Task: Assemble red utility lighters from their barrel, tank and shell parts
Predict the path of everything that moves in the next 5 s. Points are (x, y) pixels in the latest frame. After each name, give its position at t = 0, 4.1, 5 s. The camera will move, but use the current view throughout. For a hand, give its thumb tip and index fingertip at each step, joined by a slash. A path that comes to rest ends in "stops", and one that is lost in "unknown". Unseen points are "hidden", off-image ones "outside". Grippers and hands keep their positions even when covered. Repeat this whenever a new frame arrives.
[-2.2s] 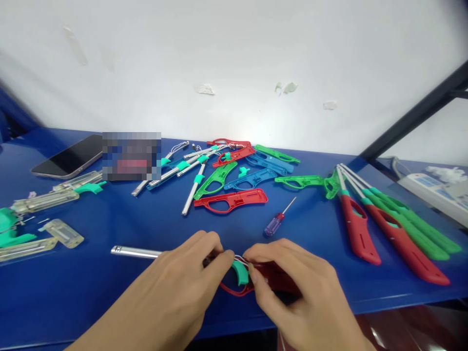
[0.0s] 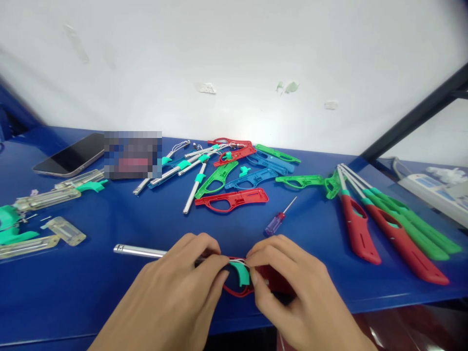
right hand: (259, 269)/(249, 281) (263, 265)/(243, 265) (274, 271)/(250, 262)

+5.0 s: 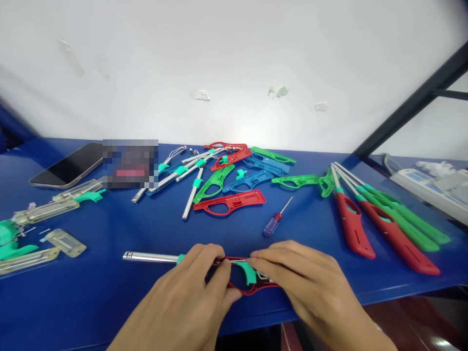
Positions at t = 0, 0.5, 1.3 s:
left hand: (225, 278)/(227, 295) (226, 274)/(232, 288) (207, 289)/(229, 289)
right hand: (273, 271)/(249, 264) (275, 263)/(250, 262) (286, 269)/(251, 260)

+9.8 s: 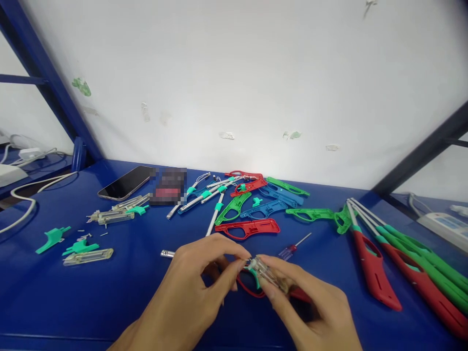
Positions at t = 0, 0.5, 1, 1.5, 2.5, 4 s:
left hand: (245, 260)/(253, 268) (239, 256)/(248, 262) (244, 252)/(251, 261) (244, 258)/(252, 271) (252, 266)/(256, 285) (262, 269)/(246, 300)
right hand: (265, 282)/(257, 265) (263, 283)/(258, 267) (266, 283)/(261, 270) (265, 283)/(260, 274) (278, 281)/(264, 273) (275, 277)/(266, 280)

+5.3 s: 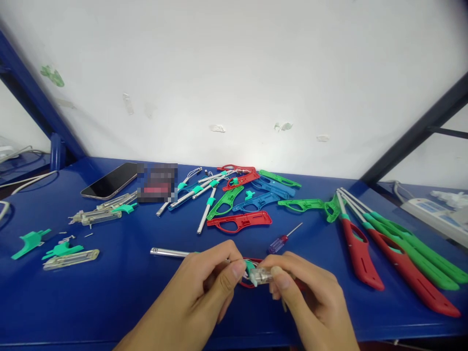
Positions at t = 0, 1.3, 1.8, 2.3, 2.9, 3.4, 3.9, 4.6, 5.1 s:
partly assembled red lighter with metal barrel: (246, 268) (246, 268) (246, 268) (246, 268) (264, 264) (266, 265) (265, 264) (253, 277) (253, 277)
clear plastic fuel tank: (266, 276) (266, 278) (265, 280) (269, 277) (289, 269) (292, 274) (291, 277) (285, 264) (281, 265)
left hand: (257, 258)/(237, 294) (250, 257)/(238, 297) (251, 260)/(237, 305) (249, 260)/(237, 303) (238, 259)/(250, 271) (247, 256)/(251, 264) (248, 252)/(253, 266) (253, 254)/(266, 262) (255, 255)/(267, 264)
right hand: (269, 268)/(257, 274) (268, 272)/(257, 270) (264, 273)/(254, 279) (281, 264)/(268, 282) (293, 254)/(305, 295) (295, 259)/(310, 296) (293, 260)/(308, 295) (287, 247)/(314, 287) (283, 248)/(306, 286)

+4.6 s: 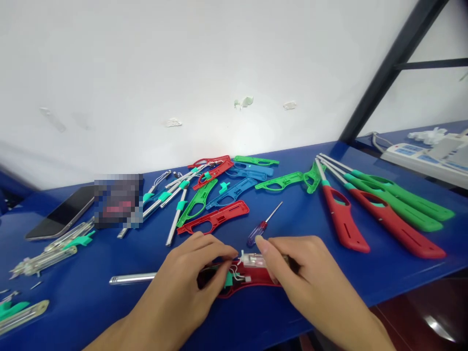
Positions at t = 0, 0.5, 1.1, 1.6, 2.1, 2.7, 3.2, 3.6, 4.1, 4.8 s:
left hand: (223, 258)/(240, 262) (226, 258)/(241, 264) (226, 258)/(239, 264) (228, 260)/(240, 267) stops

